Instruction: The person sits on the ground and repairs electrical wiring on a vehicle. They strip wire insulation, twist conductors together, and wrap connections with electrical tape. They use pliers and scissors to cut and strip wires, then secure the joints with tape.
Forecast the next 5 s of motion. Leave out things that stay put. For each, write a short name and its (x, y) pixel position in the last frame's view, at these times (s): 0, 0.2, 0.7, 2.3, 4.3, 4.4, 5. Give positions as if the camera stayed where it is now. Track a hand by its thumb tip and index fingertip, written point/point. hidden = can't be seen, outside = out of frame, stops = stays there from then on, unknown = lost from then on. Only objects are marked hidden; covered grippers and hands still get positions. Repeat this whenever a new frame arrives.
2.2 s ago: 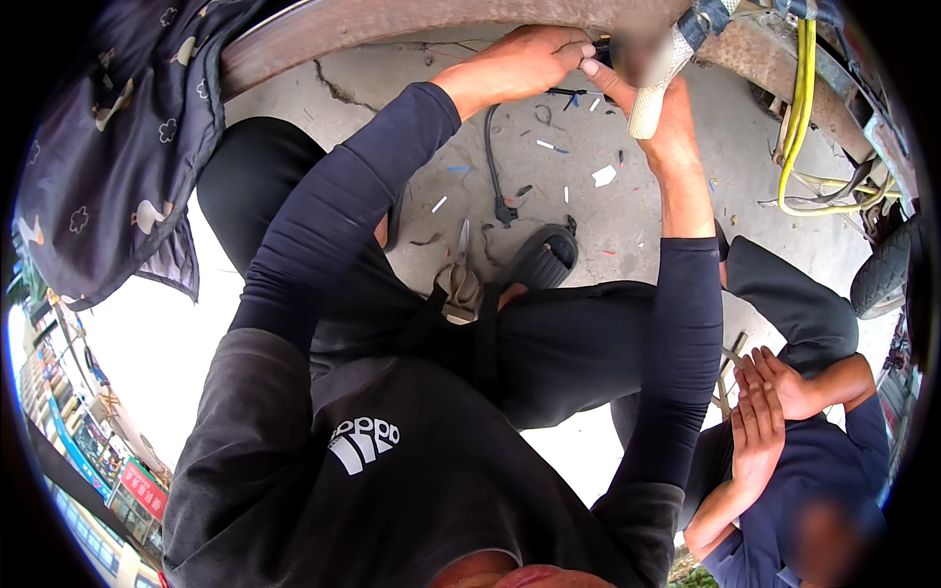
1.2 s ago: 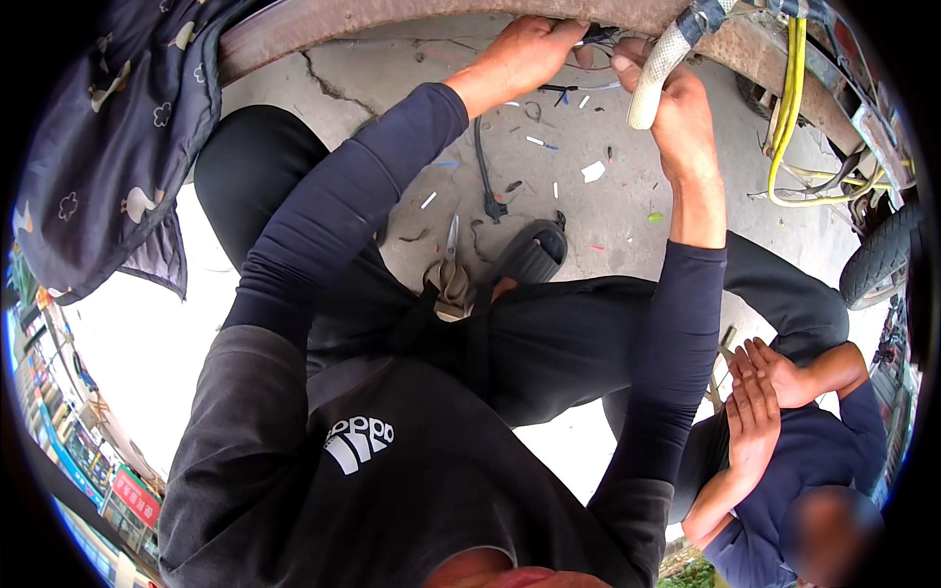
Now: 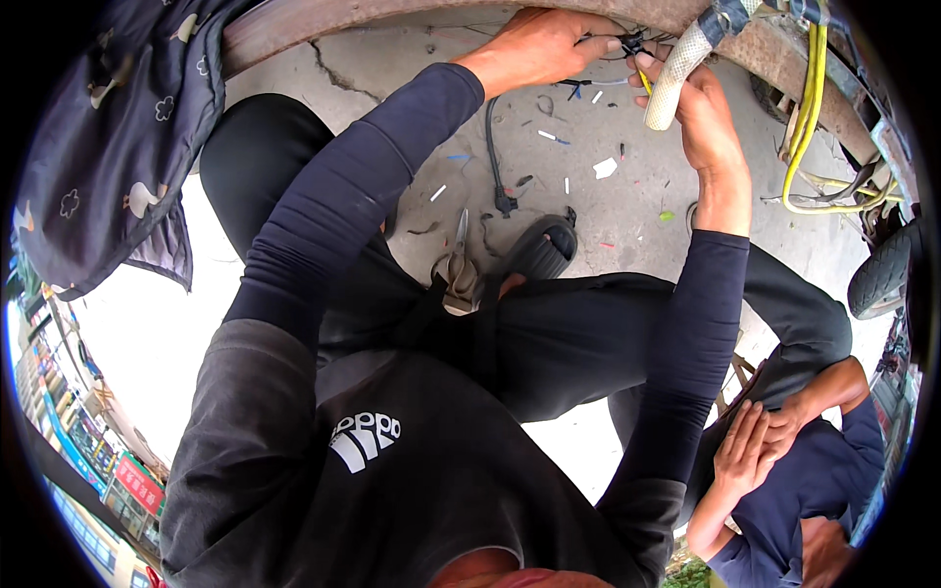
roll of electrical tape: (644, 79) hidden hidden (582, 206) (585, 229) stops
white two-core cable: hidden hidden hidden (576, 91) (606, 299) (620, 266) (681, 174)
left hand: (613, 40)/(610, 29) (648, 39)/(648, 41) (694, 31)/(674, 5) (672, 54)/(665, 57) (511, 362)/(530, 332) (506, 363)/(521, 332) (579, 87)/(577, 75)
right hand: (636, 62)/(631, 50) (659, 59)/(659, 51) (718, 53)/(700, 65) (587, 209)/(607, 215) (645, 300)/(624, 268) (654, 286)/(633, 255) (738, 198)/(707, 178)

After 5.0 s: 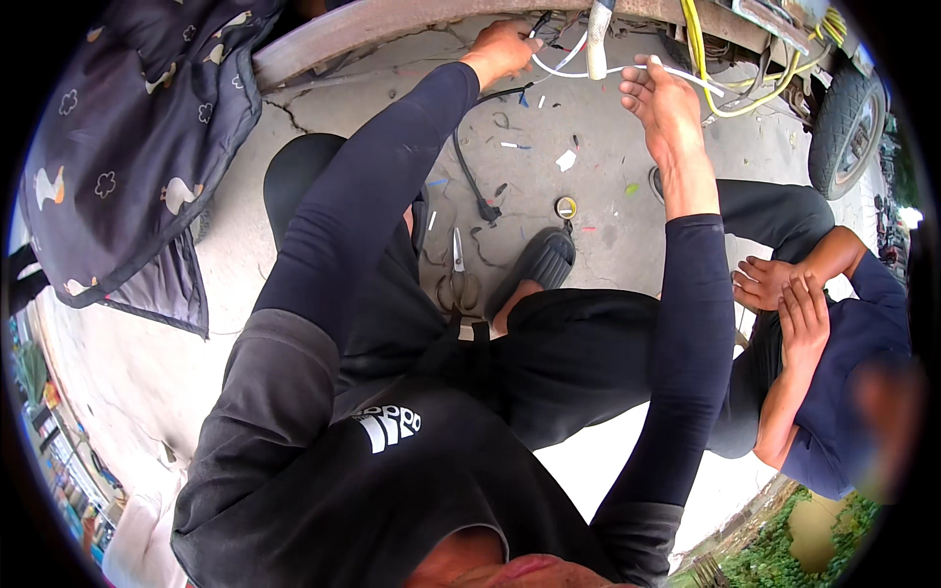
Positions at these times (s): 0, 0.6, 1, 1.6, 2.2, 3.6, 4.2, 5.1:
white two-core cable: (620, 71) (620, 34) (627, 37) (637, 49) (684, 70) (620, 21) (634, 35) (584, 73)
left hand: (540, 43)/(536, 41) (533, 39)/(536, 37) (556, 62)/(556, 24) (589, 50)/(579, 45) (628, 68)/(617, 63) (536, 20)/(531, 20) (495, 49)/(491, 46) (572, 91)/(577, 74)
right hand: (654, 58)/(634, 60) (665, 35)/(651, 31) (673, 39)/(656, 36) (695, 52)/(681, 50) (721, 75)/(705, 71) (639, 25)/(618, 16) (677, 39)/(652, 36) (602, 77)/(579, 85)

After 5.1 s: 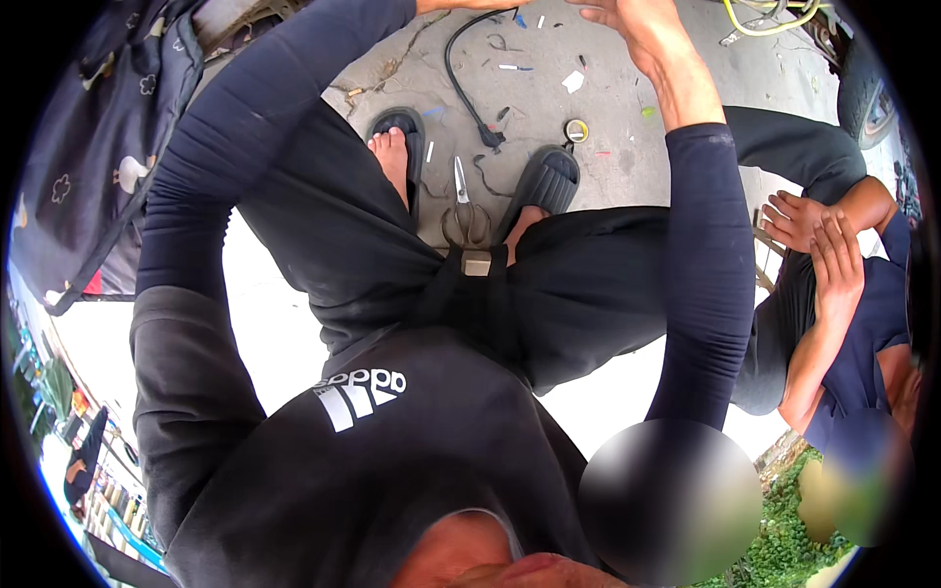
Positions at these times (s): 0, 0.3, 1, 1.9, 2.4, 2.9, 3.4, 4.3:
large metal scissors: (463, 204) (463, 204) (465, 183) (553, 174) (725, 61) (736, 30) (658, 41) (643, 22)
left hand: outside outside (560, 20)/(565, 9) outside outside outside unknown
right hand: outside outside (440, 205)/(461, 196) (501, 158)/(498, 149) (807, 30)/(806, 15) unknown

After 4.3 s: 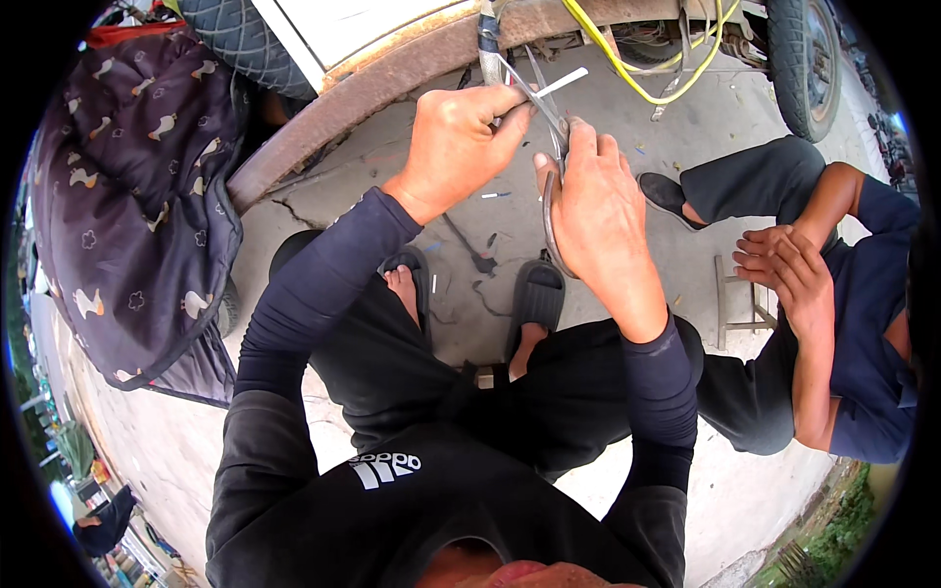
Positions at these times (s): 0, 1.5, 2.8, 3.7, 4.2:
large metal scissors: (560, 140) (433, 128) (460, 94) (448, 112) (459, 89)
white two-core cable: (522, 100) (428, 99) (445, 58) (439, 68) (435, 65)
left hand: (523, 111)/(522, 105) (437, 101)/(458, 102) (449, 68)/(449, 57) (442, 68)/(446, 81) (433, 59)/(457, 72)
right hand: (548, 162)/(577, 142) (496, 139)/(504, 106) (496, 128)/(519, 105) (485, 141)/(508, 116) (513, 109)/(520, 81)

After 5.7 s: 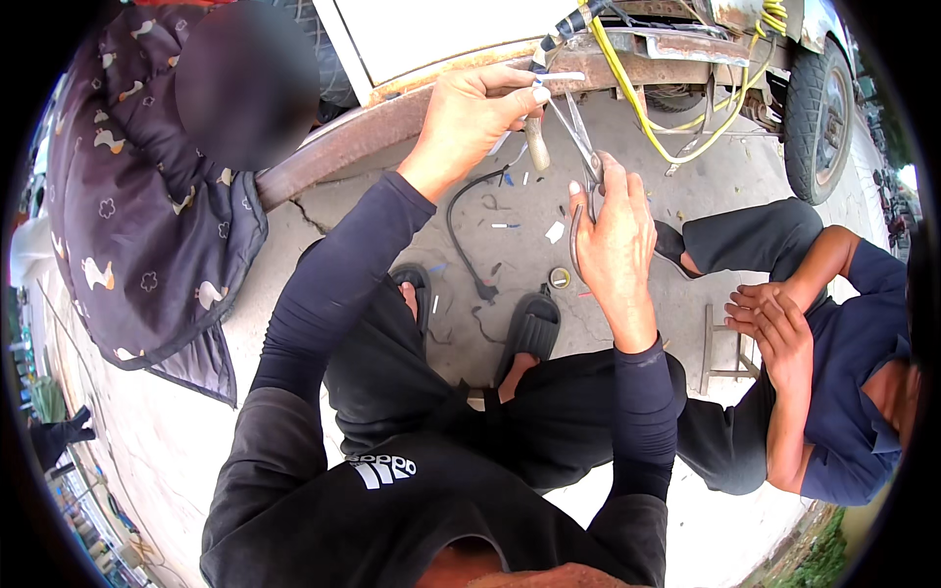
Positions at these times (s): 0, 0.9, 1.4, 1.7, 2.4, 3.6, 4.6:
large metal scissors: (591, 169) (588, 153) (606, 146) (659, 186) (652, 146) (622, 188) (602, 198)
white two-core cable: (526, 85) (548, 95) (556, 96) (515, 89) (581, 139) (597, 154) (574, 157)
left hand: (542, 94)/(544, 82) (558, 93)/(571, 100) (565, 98)/(583, 106) (521, 94)/(541, 103) (588, 136)/(590, 137) (605, 162)/(603, 151) (584, 160)/(587, 168)
right hand: (581, 191)/(605, 158) (551, 189)/(559, 148) (574, 172)/(591, 126) (630, 184)/(630, 175) (617, 140)/(626, 122) (609, 206)/(632, 189) (589, 225)/(607, 189)

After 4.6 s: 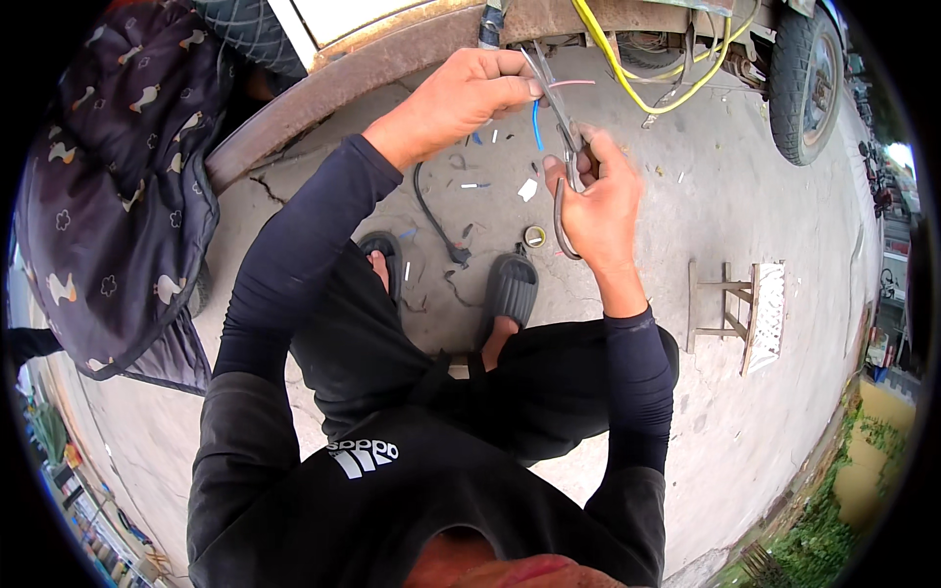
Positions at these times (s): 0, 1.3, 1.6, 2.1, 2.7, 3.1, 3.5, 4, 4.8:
large metal scissors: (568, 140) (765, 171) (713, 134) (638, 113) (621, 101) (612, 102) (608, 98) (809, 159) (399, 321)
white two-core cable: (526, 90) (509, 94) (588, 91) (552, 24) (562, 48) (562, 48) (545, 50) (483, 20) (447, 79)
left hand: (539, 91)/(545, 102) (531, 81)/(532, 95) (603, 85)/(605, 95) (567, 19)/(570, 27) (570, 46)/(565, 52) (570, 41)/(566, 57) (556, 44)/(550, 67) (494, 14)/(503, 30) (444, 74)/(482, 78)
right hand: (554, 172)/(573, 130) (726, 166)/(739, 148) (657, 112)/(650, 101) (586, 128)/(611, 107) (575, 115)/(600, 95) (574, 128)/(600, 110) (568, 129)/(595, 100) (768, 145)/(777, 132) (482, 197)/(489, 181)

